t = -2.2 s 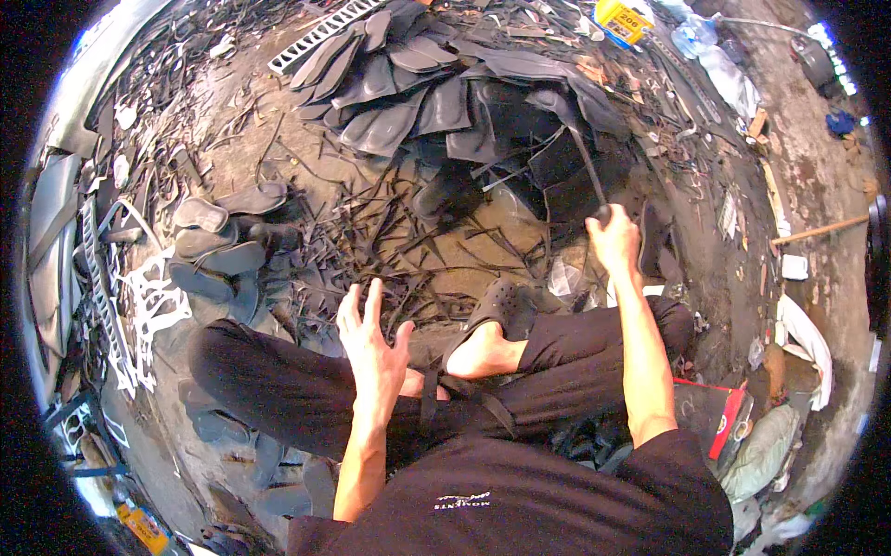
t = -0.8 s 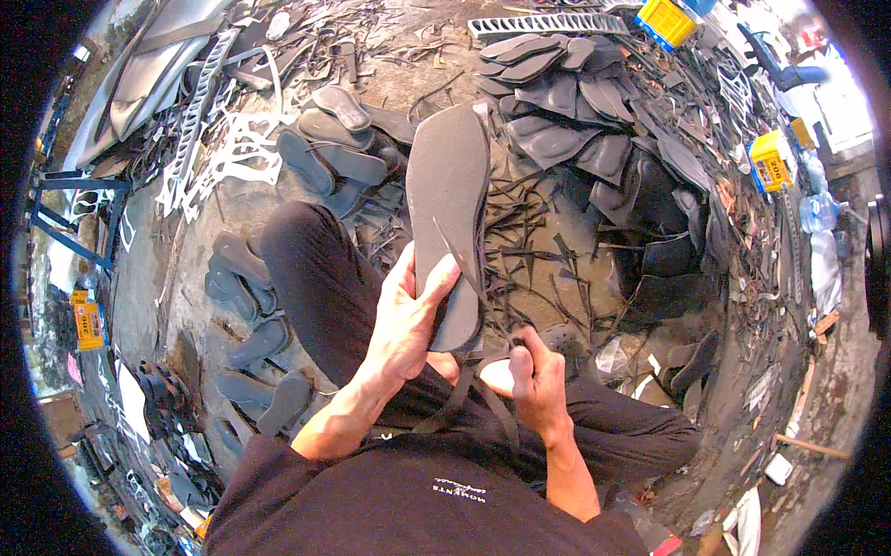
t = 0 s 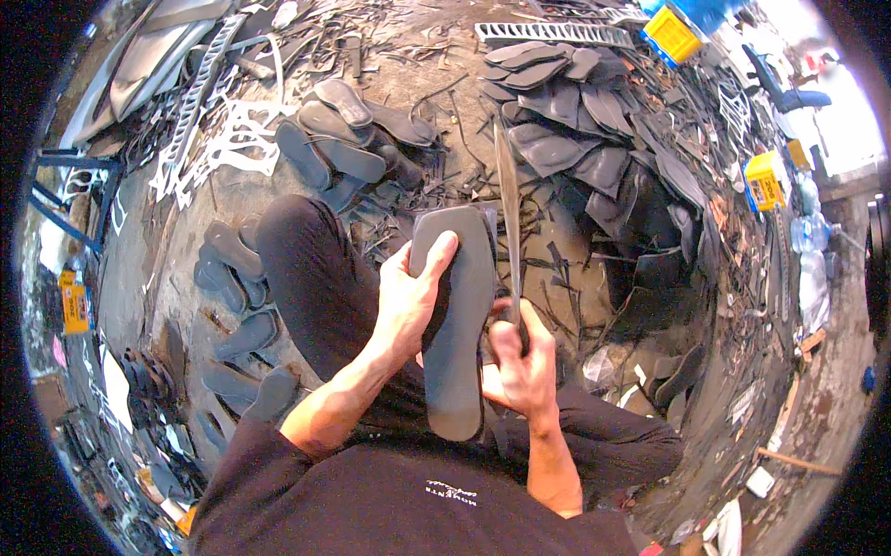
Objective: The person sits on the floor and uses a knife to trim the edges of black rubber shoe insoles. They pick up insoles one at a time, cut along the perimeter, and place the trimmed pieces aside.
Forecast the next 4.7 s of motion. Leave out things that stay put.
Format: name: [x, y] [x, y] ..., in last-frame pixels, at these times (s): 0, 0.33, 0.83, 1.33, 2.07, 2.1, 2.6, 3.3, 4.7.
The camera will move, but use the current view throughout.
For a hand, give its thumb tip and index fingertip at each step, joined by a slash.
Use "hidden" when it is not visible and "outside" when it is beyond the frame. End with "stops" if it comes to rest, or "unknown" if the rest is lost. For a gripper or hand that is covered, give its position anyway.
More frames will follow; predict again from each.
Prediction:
long knife with black handle: [511, 229] [522, 287] [504, 291] [532, 254] [445, 302] [445, 302] [402, 246] [426, 233] [459, 277]
black rubber insole: [455, 317] [454, 343] [432, 327] [377, 174] [370, 238] [370, 238] [366, 247] [396, 331] [361, 219]
left hand: [448, 235]/[453, 238] [482, 267]/[479, 270] [478, 330]/[473, 307] [386, 222]/[379, 218] [395, 261]/[397, 259] [396, 261]/[397, 259] [381, 291]/[386, 282] [362, 306]/[379, 300] [415, 228]/[420, 233]
right hand: [492, 322]/[493, 310] [524, 321]/[516, 327] [552, 347]/[541, 366] [551, 315]/[524, 336] [473, 372]/[476, 363] [473, 372]/[476, 365] [429, 300]/[440, 307] [414, 347]/[424, 316] [476, 353]/[479, 344]

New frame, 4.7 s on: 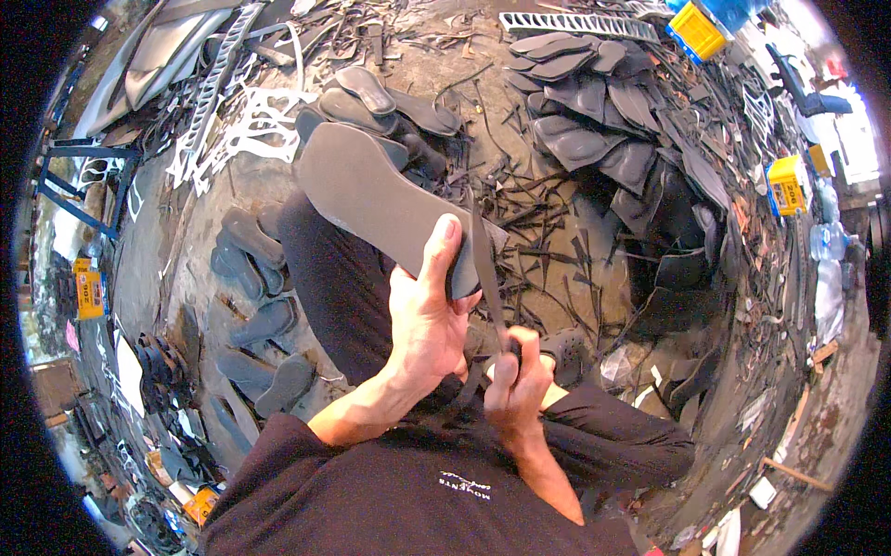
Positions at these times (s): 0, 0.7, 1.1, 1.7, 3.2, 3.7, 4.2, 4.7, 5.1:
long knife with black handle: [486, 271] [412, 272] [601, 229] [608, 336] [727, 382] [516, 298] [472, 287] [417, 220] [445, 152]
black rubber insole: [387, 208] [384, 258] [502, 297] [548, 335] hidden hidden hidden hidden hidden
black rubber insole: hidden hidden hidden hidden [685, 298] [426, 213] [397, 257] [393, 263] [419, 292]
black rubber insole: hidden hidden hidden hidden [712, 318] [486, 181] [459, 220] [454, 231] [524, 194]
left hand: [445, 221]/[449, 225] [428, 330]/[435, 323] [462, 341]/[453, 394] [506, 367]/[507, 371] [546, 308]/[549, 295] [446, 213]/[437, 209] [418, 258]/[413, 248] [417, 273]/[413, 258] [444, 316]/[439, 299]
right hand: [499, 350]/[502, 341] [459, 318]/[463, 329] [536, 283]/[533, 268] [583, 320]/[612, 294] [698, 347]/[689, 346] [510, 365]/[526, 344] [484, 346]/[494, 341] [441, 313]/[448, 269] [439, 184]/[461, 177]

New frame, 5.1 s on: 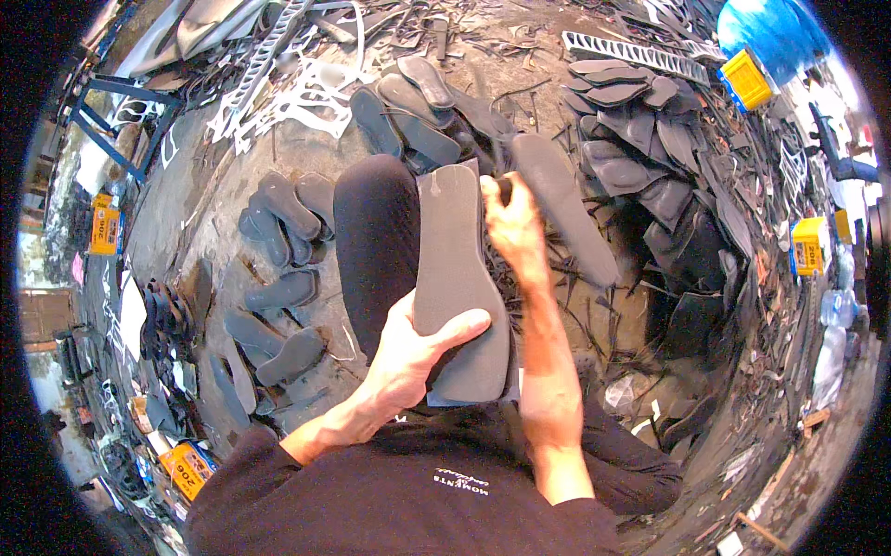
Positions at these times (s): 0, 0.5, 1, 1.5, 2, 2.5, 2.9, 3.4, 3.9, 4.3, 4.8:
long knife with black handle: [494, 156] [567, 172] [635, 222] [663, 254] [678, 265] [669, 263] [680, 278] [695, 305] [690, 308] [656, 269] [525, 293]
black rubber insole: [458, 285] [484, 297] [515, 303] [542, 317] [548, 323] [545, 336] [553, 338] [570, 333] [570, 317] [558, 339] [446, 232]
left hand: [481, 311]/[474, 295] [482, 315]/[494, 310] [463, 278]/[516, 305] [519, 327]/[520, 304] [529, 329]/[532, 321] [535, 321]/[538, 322] [529, 332]/[537, 331] [520, 336]/[528, 334] [499, 302]/[512, 307] [521, 315]/[572, 364] [455, 226]/[448, 221]
right hand: [484, 185]/[505, 183] [504, 257]/[516, 268] [583, 255]/[587, 238] [591, 276]/[606, 274] [601, 288]/[617, 279] [594, 282]/[609, 278] [619, 286]/[625, 282] [645, 292]/[649, 287] [653, 296]/[650, 290] [624, 283]/[616, 274] [539, 366]/[537, 353]

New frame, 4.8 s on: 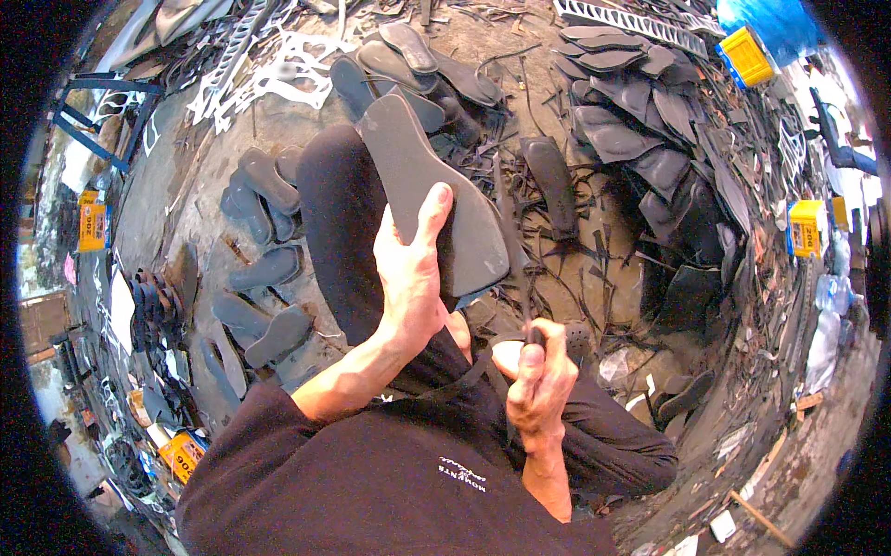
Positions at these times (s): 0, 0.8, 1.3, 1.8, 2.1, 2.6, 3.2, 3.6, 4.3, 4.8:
long knife with black handle: [518, 264] [476, 177] [492, 294] [507, 265] [490, 261] [523, 228] [473, 244] [484, 171] [509, 280] [520, 272]
black rubber insole: [432, 197] [421, 232] [438, 330] [461, 357] [485, 368] [457, 186] [436, 210] [447, 229] [465, 287] [437, 306]
left hand: [441, 191]/[435, 186] [437, 246]/[428, 230] [449, 230]/[469, 259] [501, 316]/[511, 306] [541, 335]/[548, 330] [493, 208]/[488, 206] [469, 260]/[450, 220] [475, 295]/[460, 242] [486, 214]/[487, 222] [487, 310]/[487, 274]
right hand: [532, 343]/[532, 328] [464, 280]/[470, 267] [515, 358]/[518, 347] [581, 338]/[575, 346] [570, 291]/[559, 310] [530, 316]/[527, 308] [509, 307]/[507, 331] [488, 184]/[483, 211] [525, 342]/[514, 343] [550, 338]/[540, 360]

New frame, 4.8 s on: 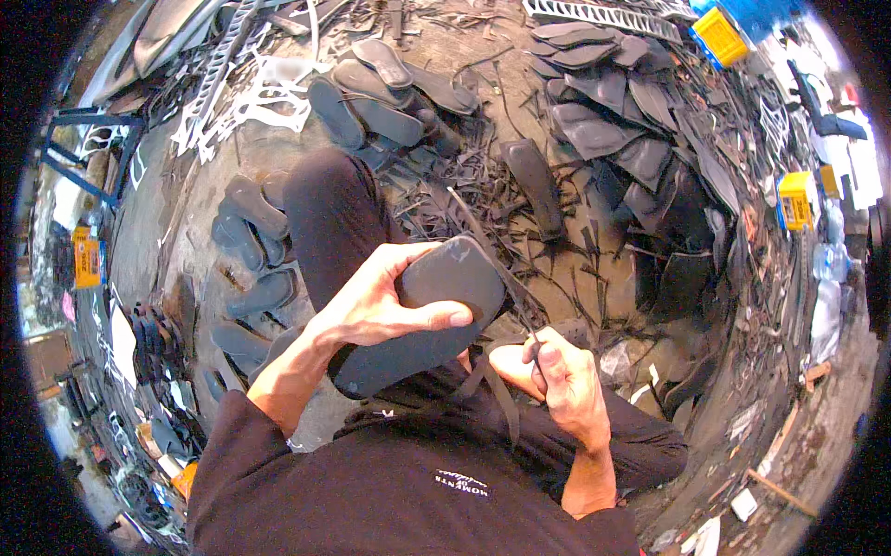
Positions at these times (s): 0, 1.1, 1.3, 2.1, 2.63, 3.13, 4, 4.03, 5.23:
long knife with black handle: [505, 278] [468, 223] [566, 211] [558, 229] [573, 217] [521, 293] [531, 289] [532, 283] [541, 256]
black rubber insole: [425, 320] [427, 217] [488, 311] [156, 310] hidden hidden hidden hidden hidden
black rubber insole: [533, 188] [533, 188] [533, 188] [533, 183] [527, 177] [506, 207] [489, 297] [490, 296] [483, 358]
left hand: [473, 320]/[472, 283] [447, 247]/[448, 241] [479, 291]/[480, 248] [174, 308]/[186, 287] [468, 224]/[437, 191] [503, 211]/[486, 207] [497, 209]/[502, 222] [499, 208]/[504, 221] [506, 356]/[491, 336]
right hand: [540, 341]/[534, 362] [502, 289]/[490, 297] [571, 279]/[519, 294] [536, 230]/[566, 214] [554, 234]/[526, 240] [540, 346]/[535, 346] [536, 330]/[529, 325] [536, 339]/[529, 333] [575, 300]/[545, 331]

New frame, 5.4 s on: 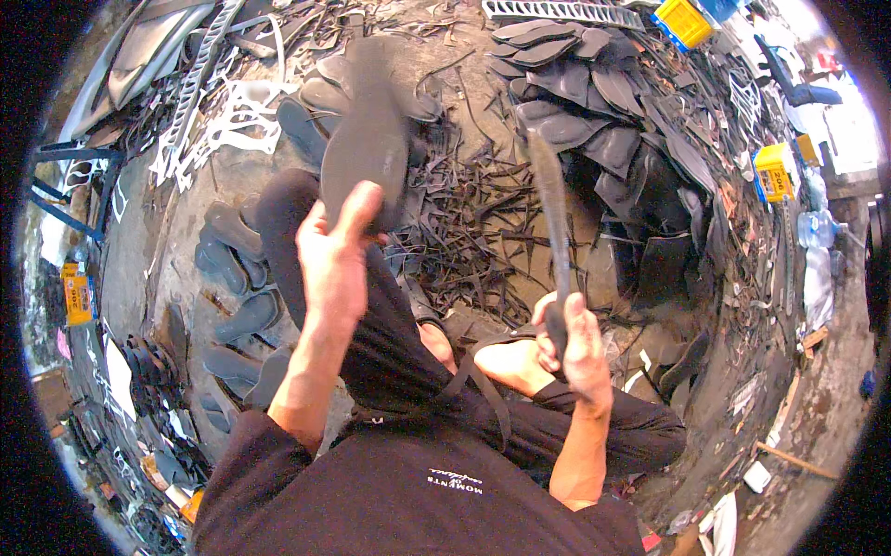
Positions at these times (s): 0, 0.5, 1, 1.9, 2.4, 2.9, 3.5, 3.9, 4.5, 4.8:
long knife with black handle: [555, 243] [462, 285] [408, 242] [434, 128] [457, 277] [459, 301] [491, 257] [462, 253] [408, 257] [511, 196]
black rubber insole: [368, 146] [380, 212] [367, 224] [420, 275] [411, 329] [425, 374] [442, 325] [381, 203] [372, 227] [382, 214]
left hand: [377, 187]/[373, 182] [404, 228]/[405, 223] [379, 263]/[390, 261] [423, 342]/[429, 321] [396, 251]/[423, 253] [447, 318]/[465, 314] [434, 283]/[441, 280] [404, 213]/[423, 216] [385, 264]/[400, 264] [423, 285]/[409, 265]
right hand: [577, 292]/[536, 322] [489, 350]/[488, 351] [433, 300]/[443, 305] [439, 168]/[434, 204] [466, 365]/[471, 345] [522, 360]/[530, 349] [552, 263]/[560, 318] [491, 323]/[486, 330] [448, 305]/[463, 329] [498, 259]/[472, 266]

